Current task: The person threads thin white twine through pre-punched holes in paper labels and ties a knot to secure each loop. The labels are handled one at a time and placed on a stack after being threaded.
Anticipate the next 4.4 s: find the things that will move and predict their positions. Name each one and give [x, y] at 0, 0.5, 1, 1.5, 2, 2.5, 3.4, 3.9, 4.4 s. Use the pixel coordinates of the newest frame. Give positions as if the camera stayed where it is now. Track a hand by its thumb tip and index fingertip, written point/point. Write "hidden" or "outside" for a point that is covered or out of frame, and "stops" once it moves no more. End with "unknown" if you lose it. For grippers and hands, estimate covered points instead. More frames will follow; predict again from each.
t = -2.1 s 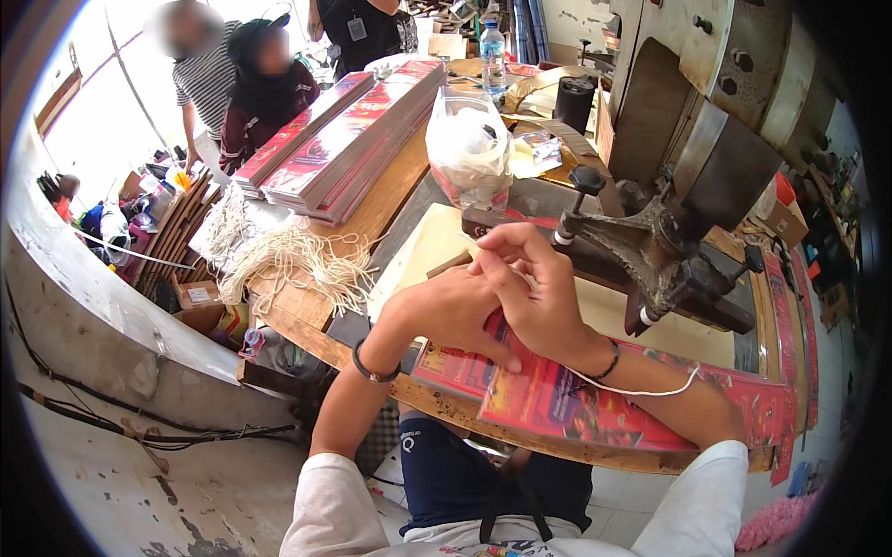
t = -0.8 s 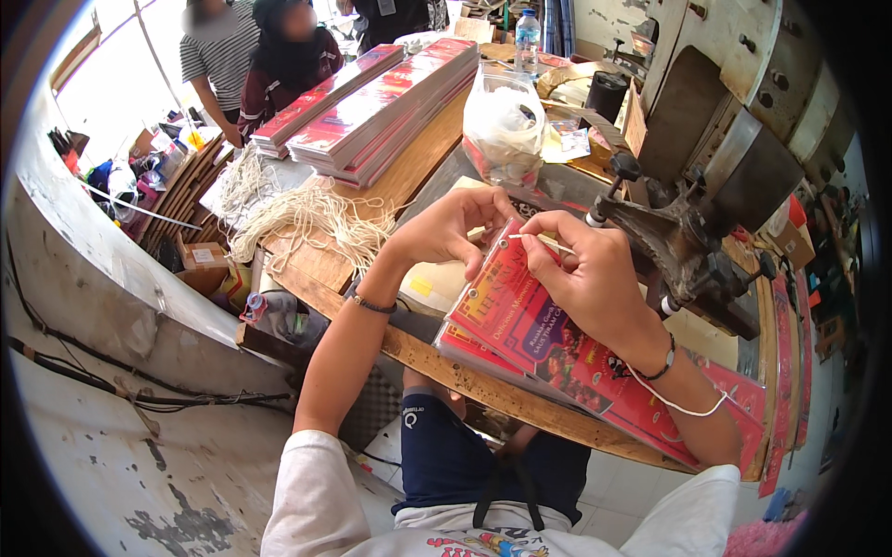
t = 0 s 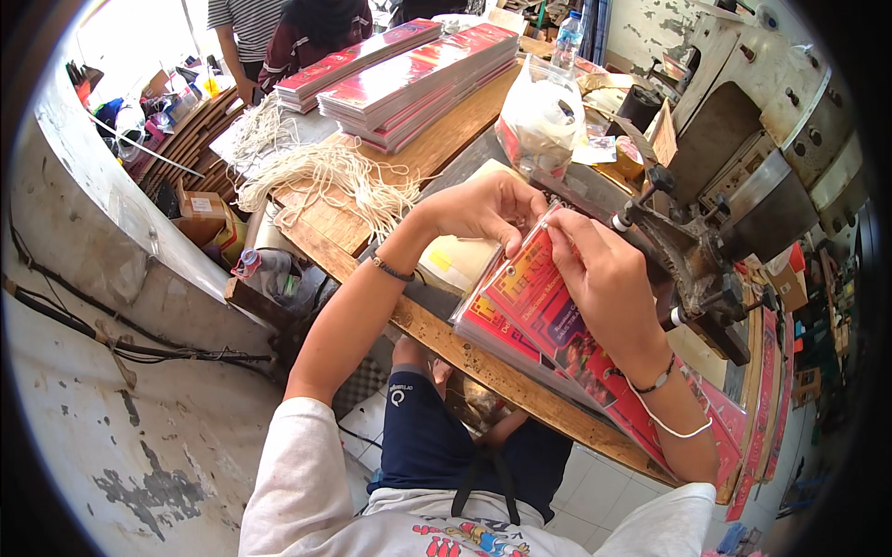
long red printed label: [608, 366] [611, 358] [611, 356] [630, 349] [618, 350] [622, 339] [626, 362] [611, 363] [611, 363]
piece of white twine: [638, 397] [637, 374] [636, 377] [643, 302] [585, 249] [619, 229] [608, 211] [587, 209] [589, 214]
left hand: [517, 257]/[544, 234] [536, 226]/[559, 210] [539, 216]/[542, 220] [528, 172]/[530, 175] [518, 168]/[527, 174] [544, 231]/[521, 241] [516, 254]/[545, 225] [512, 256]/[513, 241] [522, 245]/[516, 225]
right hand: [555, 237]/[556, 218] [570, 220]/[570, 206] [567, 222]/[568, 207] [603, 226]/[586, 221] [575, 237]/[554, 239] [630, 192]/[588, 169] [566, 262]/[563, 199] [559, 261]/[533, 241] [557, 279]/[543, 244]

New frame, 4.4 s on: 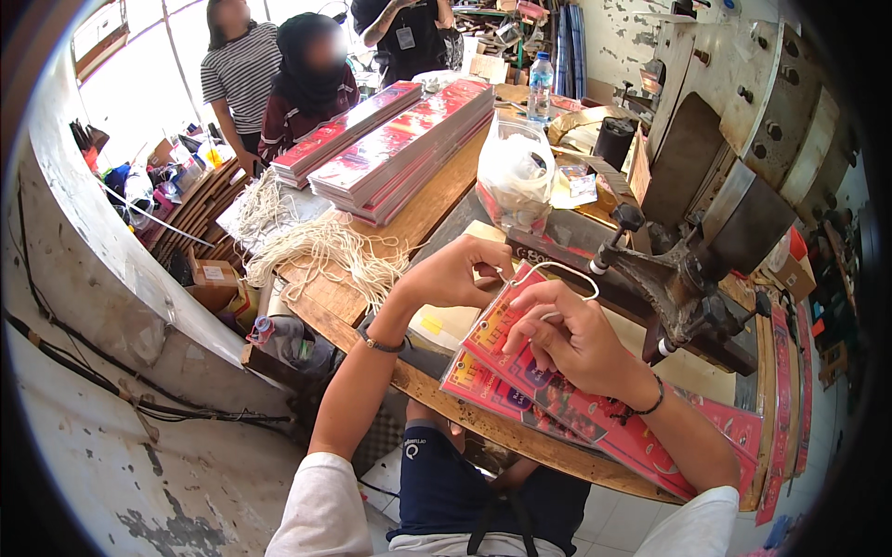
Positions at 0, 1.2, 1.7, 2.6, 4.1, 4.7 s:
piece of white twine: [560, 265] [547, 289] [545, 267] [515, 281] [462, 326] [455, 344]
left hand: [503, 302]/[495, 285] [524, 283]/[524, 266] [531, 280]/[518, 275] [506, 287]/[517, 278] [446, 414]/[425, 379] [463, 418]/[441, 381]
right hand: [534, 332]/[514, 303] [506, 345]/[496, 333] [514, 343]/[499, 325] [514, 326]/[518, 304] [461, 389]/[461, 364] [459, 396]/[452, 374]

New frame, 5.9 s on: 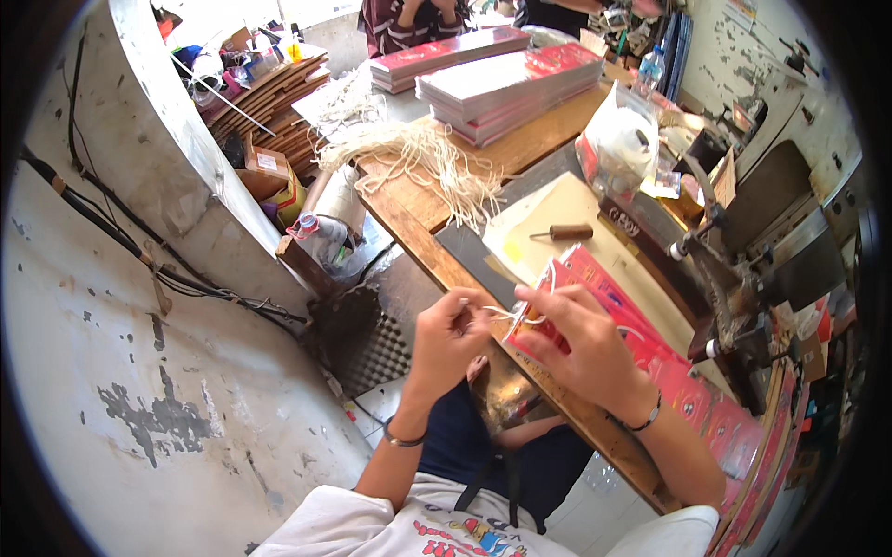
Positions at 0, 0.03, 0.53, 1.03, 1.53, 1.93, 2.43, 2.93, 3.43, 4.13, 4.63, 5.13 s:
long red printed label: [658, 369] [657, 364] [627, 372] [636, 356] [650, 349] [618, 378] [614, 375] [613, 379] [612, 382] [615, 379] stops
piece of white twine: [523, 309] [504, 305] [521, 297] [507, 265] [527, 302] [518, 259] [514, 255] [503, 262] [497, 274] [505, 285] [508, 299] [504, 293]
left hand: [483, 313]/[485, 305] [471, 306]/[474, 299] [476, 279]/[480, 277] [473, 257]/[482, 243] [453, 238]/[471, 229] [492, 224]/[509, 216] [495, 252]/[507, 244] [492, 251]/[501, 245] [484, 248]/[494, 244] [497, 259]/[505, 257] [491, 270]/[492, 272] [492, 267]/[499, 263]
right hand: [525, 334]/[526, 284] [524, 340]/[525, 287] [571, 317]/[570, 291] [506, 272]/[500, 252] [512, 284]/[485, 258] [503, 277]/[500, 258] [510, 270]/[534, 249] [511, 277]/[513, 261] [517, 265]/[511, 255] [521, 263]/[518, 251] [515, 277]/[503, 259] [527, 276]/[507, 256]

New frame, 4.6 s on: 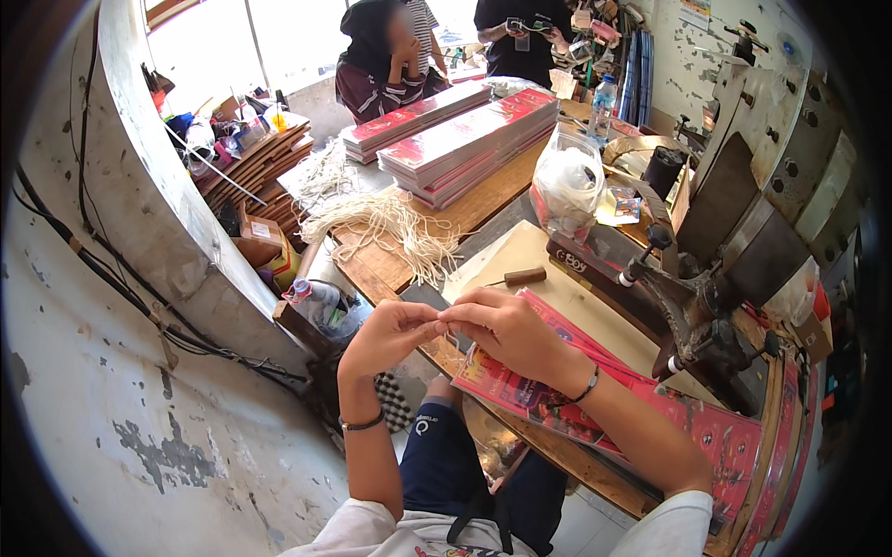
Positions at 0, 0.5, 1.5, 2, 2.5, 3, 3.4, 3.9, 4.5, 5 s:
piece of white twine: [460, 348] [454, 343] [444, 355] [457, 322] [464, 323] [462, 331] [458, 331] [463, 321] [456, 334] [450, 324]
left hand: [444, 324]/[449, 326] [443, 322]/[452, 318] [445, 329]/[453, 325] [450, 315]/[462, 312] [458, 324]/[471, 318] [456, 319]/[458, 302] [449, 313]/[447, 305] [458, 320]/[458, 309] [452, 317]/[450, 301] [445, 316]/[447, 307]
right hand: [461, 328]/[448, 314] [469, 326]/[450, 311] [470, 332]/[460, 320] [476, 293]/[473, 280] [475, 295]/[472, 284] [468, 311]/[467, 300] [467, 314]/[465, 305] [474, 293]/[477, 284] [463, 318]/[467, 311] [456, 325]/[459, 313]

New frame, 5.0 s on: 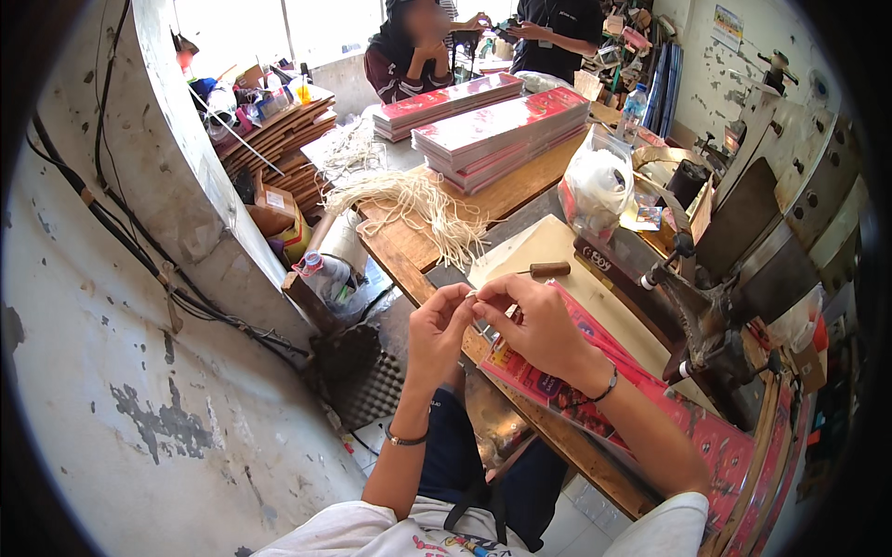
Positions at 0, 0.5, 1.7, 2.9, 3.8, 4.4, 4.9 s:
long red printed label: [585, 411] [587, 410] [578, 400] [585, 408] [657, 443] [793, 463] [776, 471]
piece of white twine: [477, 309] [482, 312] [491, 322] [488, 317] [502, 339] hidden hidden
left hand: [471, 300]/[473, 292] [470, 305]/[479, 294] [485, 311]/[483, 292] [456, 289]/[457, 290] [492, 366]/[501, 373] [510, 305]/[517, 289] [500, 306]/[507, 287]
right hand: [485, 310]/[488, 298] [489, 304]/[484, 292] [496, 306]/[500, 299] [505, 291]/[504, 284] [720, 478]/[744, 467] [787, 498]/[780, 505] [741, 516]/[761, 509]

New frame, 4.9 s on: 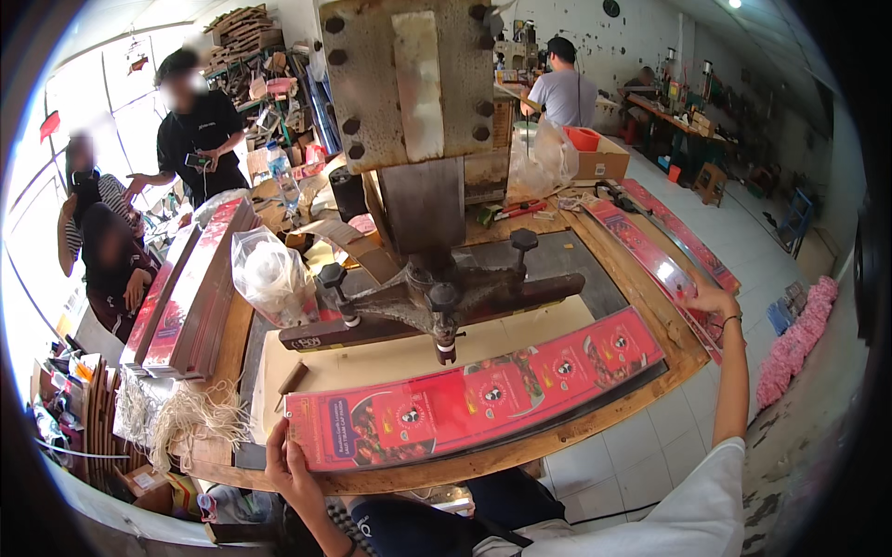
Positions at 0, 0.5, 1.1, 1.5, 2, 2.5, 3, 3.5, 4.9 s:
long red printed label: [655, 262] [651, 299] stops
piece of white twine: hidden hidden hidden [219, 418] [237, 394] [194, 377] [279, 444] [286, 378] [410, 246]
left hand: [288, 441]/[283, 421] [294, 441]/[280, 419] [273, 437]/[267, 422] [239, 380]/[231, 372] [226, 357]/[226, 348] [177, 330]/[176, 303] [199, 356]/[196, 333] [301, 399]/[315, 392] [153, 367]/[166, 365]
right hand: [677, 302]/[688, 274] [675, 270]/[678, 244] [271, 419]/[273, 411] [274, 417]/[281, 413] [275, 413]/[277, 407] [262, 395]/[257, 371] [208, 367]/[207, 366] [221, 298]/[220, 307] [436, 24]/[397, 12]

